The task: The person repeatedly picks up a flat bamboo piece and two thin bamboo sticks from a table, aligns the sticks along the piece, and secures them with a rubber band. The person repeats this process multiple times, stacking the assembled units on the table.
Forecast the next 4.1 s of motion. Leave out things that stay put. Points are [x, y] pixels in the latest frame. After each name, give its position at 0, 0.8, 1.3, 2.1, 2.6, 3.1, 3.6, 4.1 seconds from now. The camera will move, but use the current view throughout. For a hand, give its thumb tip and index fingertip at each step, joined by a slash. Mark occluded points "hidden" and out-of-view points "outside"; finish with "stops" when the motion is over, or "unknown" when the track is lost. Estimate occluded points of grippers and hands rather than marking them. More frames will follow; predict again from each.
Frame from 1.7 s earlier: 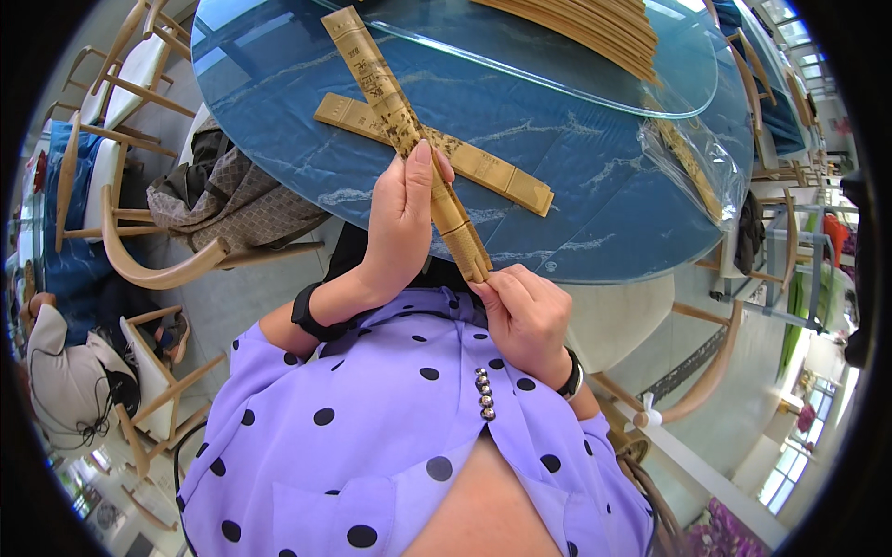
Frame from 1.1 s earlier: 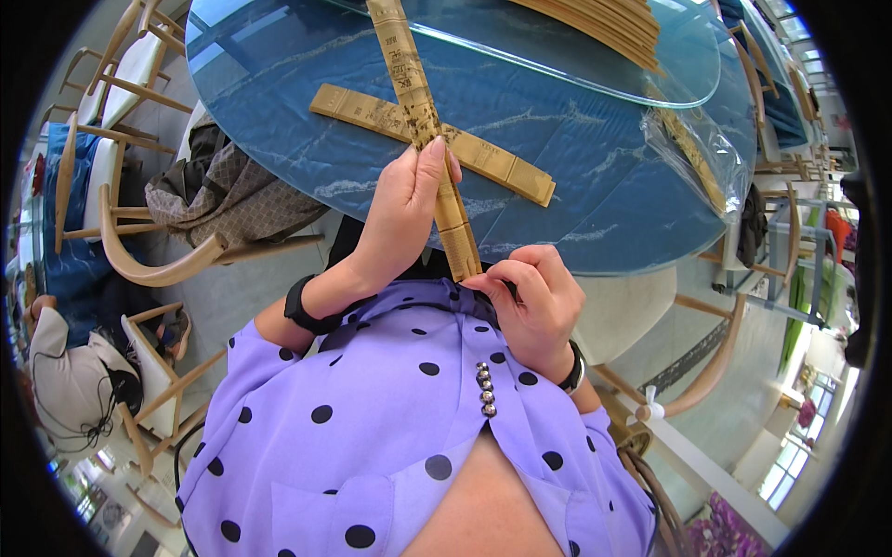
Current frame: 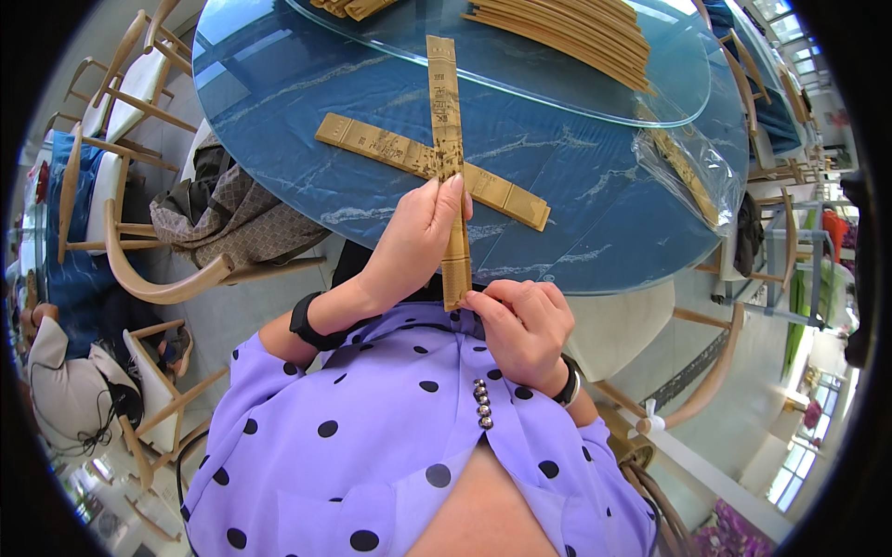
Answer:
gold printed paper chopstick sleeve: [450, 170] outside outside hidden hidden hidden hidden hidden
pair of bamboo chopsticks: hidden hidden hidden [542, 67] [545, 88] [524, 282] [533, 298] [608, 271]
left hand: [458, 175]/[459, 218] outside outside [379, 197]/[372, 165] [391, 195]/[374, 147] [412, 201]/[453, 187] [482, 237]/[462, 262] [499, 209]/[514, 168]
right hand: [479, 308]/[475, 292] [567, 192]/[580, 195] [591, 90]/[597, 82] [569, 80]/[580, 72] [573, 116]/[563, 93] [501, 287]/[519, 268] [508, 307]/[524, 280] [597, 264]/[604, 254]

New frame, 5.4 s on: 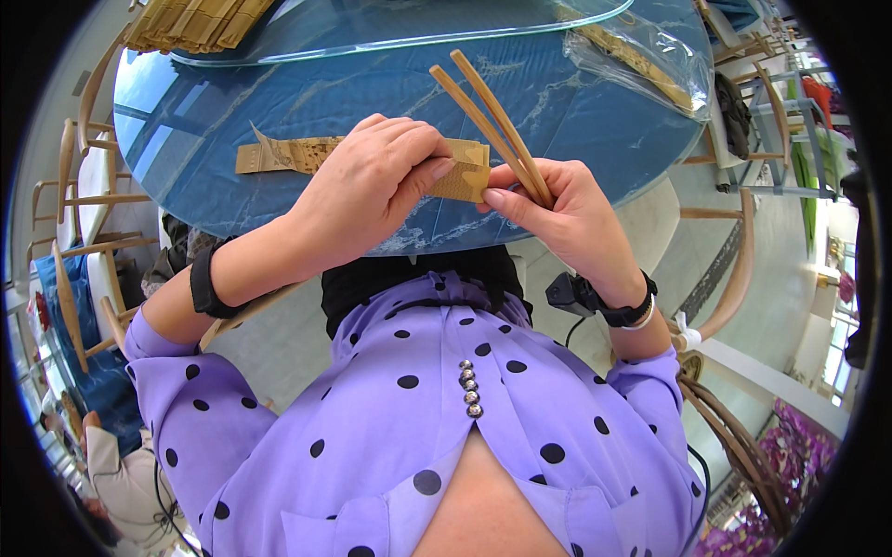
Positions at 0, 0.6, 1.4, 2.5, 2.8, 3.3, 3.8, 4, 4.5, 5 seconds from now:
pair of bamboo chopsticks: [527, 174] [525, 172] [519, 175] [555, 185] [535, 200] [505, 217] [490, 219] [484, 217] [453, 208] [441, 207]
gold printed paper chopstick sleeve: [365, 159] [373, 165] [369, 155] [338, 133] [353, 121] [341, 115] [334, 138] [336, 146] [263, 160] [295, 151]
left hand: [448, 167]/[433, 164] [456, 192]/[438, 184] [468, 212]/[456, 182] [432, 187]/[422, 138] [362, 193]/[358, 164] [376, 176]/[395, 194] [374, 170]/[409, 165] [395, 177]/[426, 176] [292, 169]/[340, 155] [323, 175]/[369, 167]
right hand: [488, 196]/[474, 188] [476, 211]/[471, 201] [478, 202]/[476, 184] [523, 201]/[542, 160] [512, 213]/[524, 177] [483, 226]/[496, 190] [469, 231]/[482, 194] [467, 231]/[480, 192] [490, 233]/[496, 200] [501, 248]/[506, 216]

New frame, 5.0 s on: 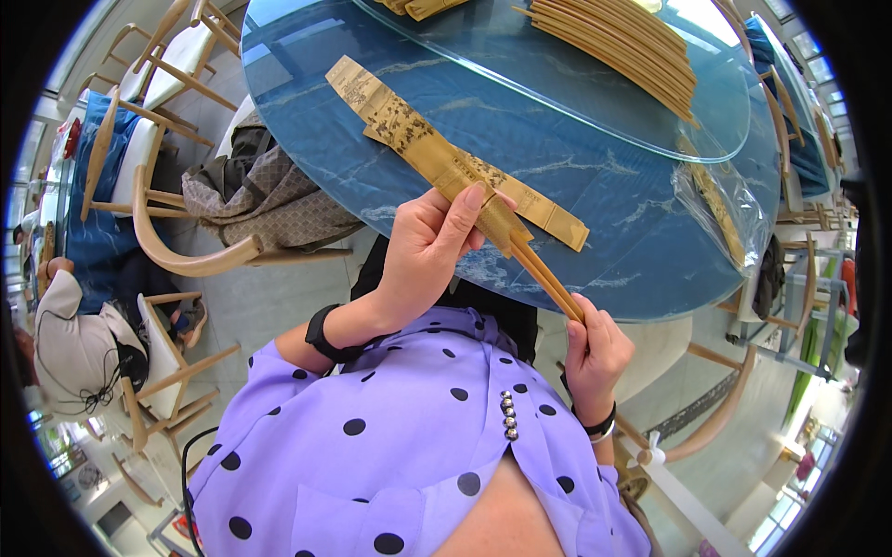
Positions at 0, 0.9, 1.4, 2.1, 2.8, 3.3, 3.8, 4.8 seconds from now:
pair of bamboo chopsticks: [530, 260] [536, 276] [549, 288] [566, 308] [552, 289] [568, 298] [573, 305] [583, 305]
gold printed paper chopstick sleeve: [424, 145] [429, 159] [443, 167] [456, 180] [441, 177] [446, 173] [455, 193] [460, 189]
left hand: [476, 189]/[509, 203] [467, 186]/[502, 212] [471, 188]/[507, 213] [463, 182]/[498, 208] [420, 158]/[465, 182] [442, 162]/[489, 187] [441, 165]/[491, 195] [363, 121]/[404, 122]

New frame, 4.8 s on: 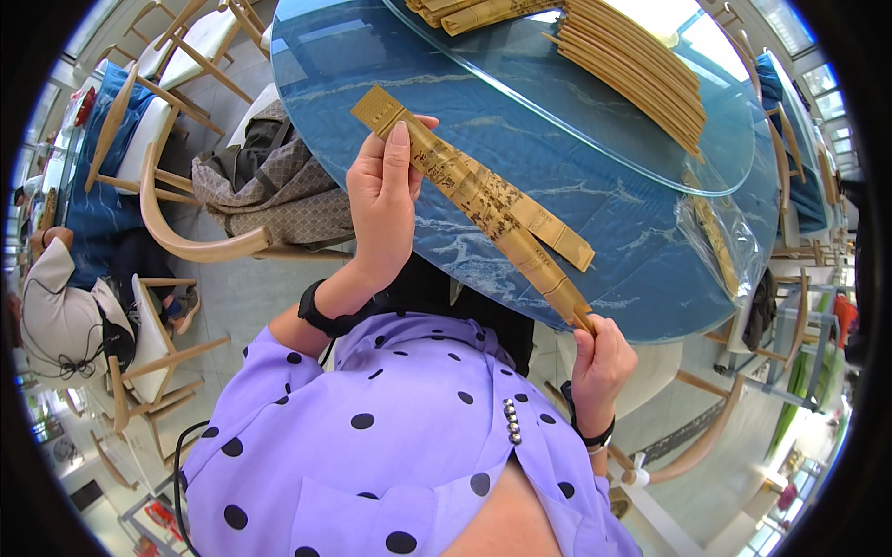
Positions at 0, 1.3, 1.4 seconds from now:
left hand: [400, 125]/[437, 132] [390, 122]/[435, 144] [401, 131]/[445, 153]
right hand: [571, 324]/[586, 319] [550, 328]/[569, 320] [549, 327]/[569, 320]

